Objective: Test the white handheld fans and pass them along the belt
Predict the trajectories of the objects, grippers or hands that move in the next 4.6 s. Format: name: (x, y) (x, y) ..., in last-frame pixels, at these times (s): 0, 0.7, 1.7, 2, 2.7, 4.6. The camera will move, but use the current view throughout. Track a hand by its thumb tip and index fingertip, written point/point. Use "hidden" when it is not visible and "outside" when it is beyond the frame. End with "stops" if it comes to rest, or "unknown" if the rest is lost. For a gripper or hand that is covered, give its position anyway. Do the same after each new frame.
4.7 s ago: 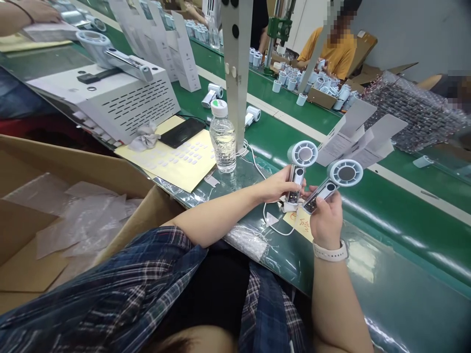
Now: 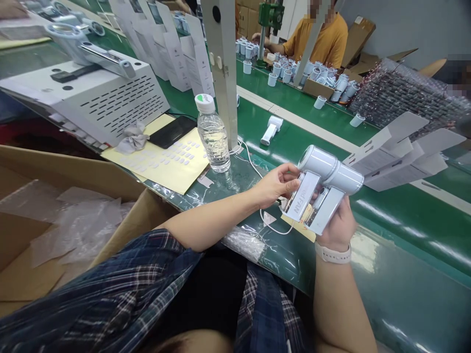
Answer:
white handheld fan: (308, 180) (304, 180) (307, 180) (315, 181) (300, 191) hidden
white handheld fan: hidden (329, 195) (336, 198) (340, 198) (330, 208) (362, 230)
left hand: (303, 182)/(295, 177) (303, 176)/(296, 177) (303, 181)/(306, 175) (306, 190)/(309, 176) (299, 193)/(301, 187) unknown

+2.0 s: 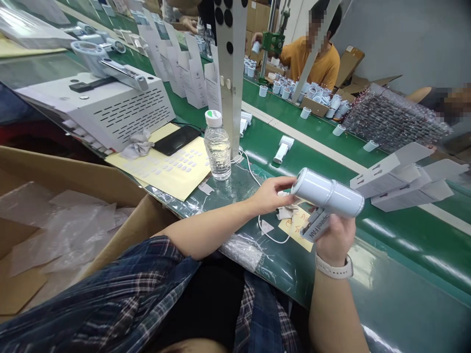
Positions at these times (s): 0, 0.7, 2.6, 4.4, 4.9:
white handheld fan: (312, 192) (297, 200) hidden (305, 213) (391, 269)
white handheld fan: (335, 208) (326, 217) (354, 237) hidden (419, 289)
left hand: (304, 199)/(306, 187) (297, 203)/(298, 197) unknown
right hand: (330, 213)/(338, 197) (315, 222)/(333, 217) (288, 218)/(323, 187) unknown

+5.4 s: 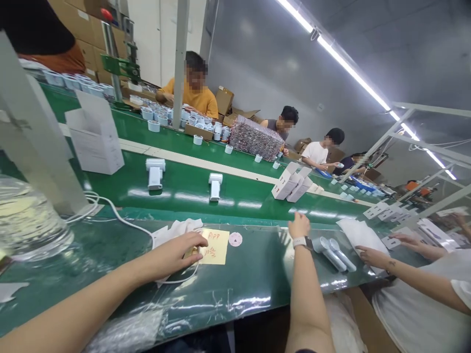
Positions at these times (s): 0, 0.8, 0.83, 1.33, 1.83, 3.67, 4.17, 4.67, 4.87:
white handheld fan: (215, 185) (215, 185) (215, 185) (167, 197) (182, 221) (145, 205) (139, 204) (121, 209) (102, 211)
white handheld fan: (155, 174) (155, 174) (155, 174) (168, 205) (168, 219) (163, 201) (158, 202) (157, 206) (146, 207)
white charging cable: (158, 280) (158, 280) (158, 280) (158, 280) (147, 282) hidden (128, 296) (153, 284) (137, 293)
left hand: (202, 254)/(205, 251) (189, 225)/(199, 219) (189, 226)/(199, 219) (172, 207)/(180, 208) (167, 205)/(188, 212) (160, 186)/(189, 194) (163, 191)/(183, 196) (139, 197)/(181, 199) (136, 198)/(176, 205)

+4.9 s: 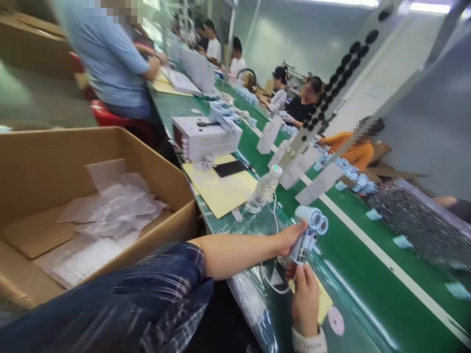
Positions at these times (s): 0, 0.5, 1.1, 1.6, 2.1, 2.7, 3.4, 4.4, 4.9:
white handheld fan: (315, 233) (320, 238) (319, 233) (310, 229) (321, 245) (306, 309) (304, 309) (304, 296) (307, 294)
white handheld fan: (305, 230) (306, 233) (304, 229) (298, 223) (308, 239) (301, 291) (302, 291) (299, 281) (298, 279)
white charging cable: (266, 280) (268, 281) (272, 276) (274, 280) (283, 235) stops
white wiping cloth: (307, 270) (307, 270) (307, 270) (307, 270) (315, 285) (339, 317) (334, 307) (329, 300) (329, 302)
left hand: (304, 221)/(311, 238) (300, 219)/(308, 241) (298, 213)/(307, 239) (291, 205)/(304, 228) (306, 221)/(310, 247) (323, 280)/(314, 313) (320, 272)/(315, 309) (322, 271)/(316, 294) (322, 266)/(320, 297)
right hand: (300, 266)/(293, 269) (298, 267)/(290, 276) (304, 266)/(298, 279) (306, 269)/(298, 279) (318, 272)/(311, 267) (330, 301)/(326, 267) (345, 283)/(323, 273) (317, 281)/(326, 266) (317, 283)/(329, 264)

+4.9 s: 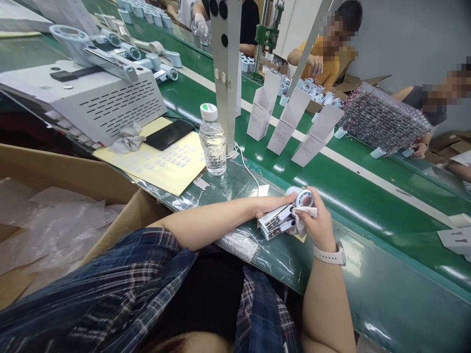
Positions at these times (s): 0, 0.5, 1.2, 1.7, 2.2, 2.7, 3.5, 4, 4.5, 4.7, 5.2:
white handheld fan: (289, 218) (290, 214) (298, 189) (324, 193) (314, 191) (314, 191) (312, 193) (314, 194) stops
white handheld fan: (280, 211) (281, 211) (283, 184) (290, 172) (288, 174) (290, 177) (290, 178) (290, 178) (289, 178) (288, 177) (293, 179)
white wiping cloth: (303, 218) (300, 209) (288, 205) (280, 202) stops
left hand: (297, 192)/(301, 215) (296, 192)/(302, 208) (280, 168)/(297, 185) (287, 171)/(292, 180) (292, 193)/(288, 179) (294, 197)/(289, 183) (294, 191)/(288, 181) (292, 192)/(290, 180) (291, 196)/(290, 182) (292, 195)/(289, 182) (299, 200)/(287, 178)
right hand: (295, 207)/(303, 188) (294, 200)/(305, 186) (317, 194)/(313, 187) (299, 202)/(311, 189) (302, 202)/(305, 198) (302, 203)/(304, 196) (304, 201)/(305, 195) (305, 199)/(305, 192) (305, 199)/(306, 194) (309, 201)/(308, 194) (314, 198)/(308, 198)

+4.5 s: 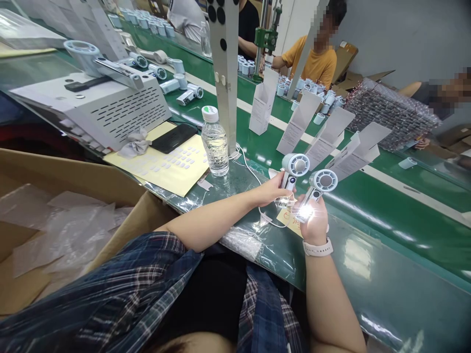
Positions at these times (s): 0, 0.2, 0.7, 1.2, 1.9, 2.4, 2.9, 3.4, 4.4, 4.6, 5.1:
white handheld fan: (318, 192) (318, 193) (319, 192) (319, 194) (331, 195) (324, 194) (315, 195) (317, 196) (316, 201) stops
white handheld fan: (291, 176) (290, 176) (295, 178) (296, 182) (287, 187) (286, 172) (294, 182) (296, 184) (293, 180) (288, 180) (293, 181)
left hand: (294, 195)/(292, 181) (295, 194)/(291, 181) (301, 198)/(289, 177) (293, 184)/(290, 180) (281, 193)/(281, 185) (290, 178)/(289, 174) (290, 179)/(300, 189) (293, 184)/(300, 190) (296, 188)/(294, 177) (295, 188)/(292, 179) (292, 183)/(291, 177)
right hand: (308, 198)/(309, 192) (312, 199)/(310, 192) (316, 195)/(311, 196) (329, 196)/(312, 189) (344, 196)/(330, 191) (334, 196)/(322, 193) (324, 196)/(310, 194) (328, 194)/(312, 194) (323, 200)/(312, 197) (324, 199)/(312, 196) (328, 199)/(318, 192)

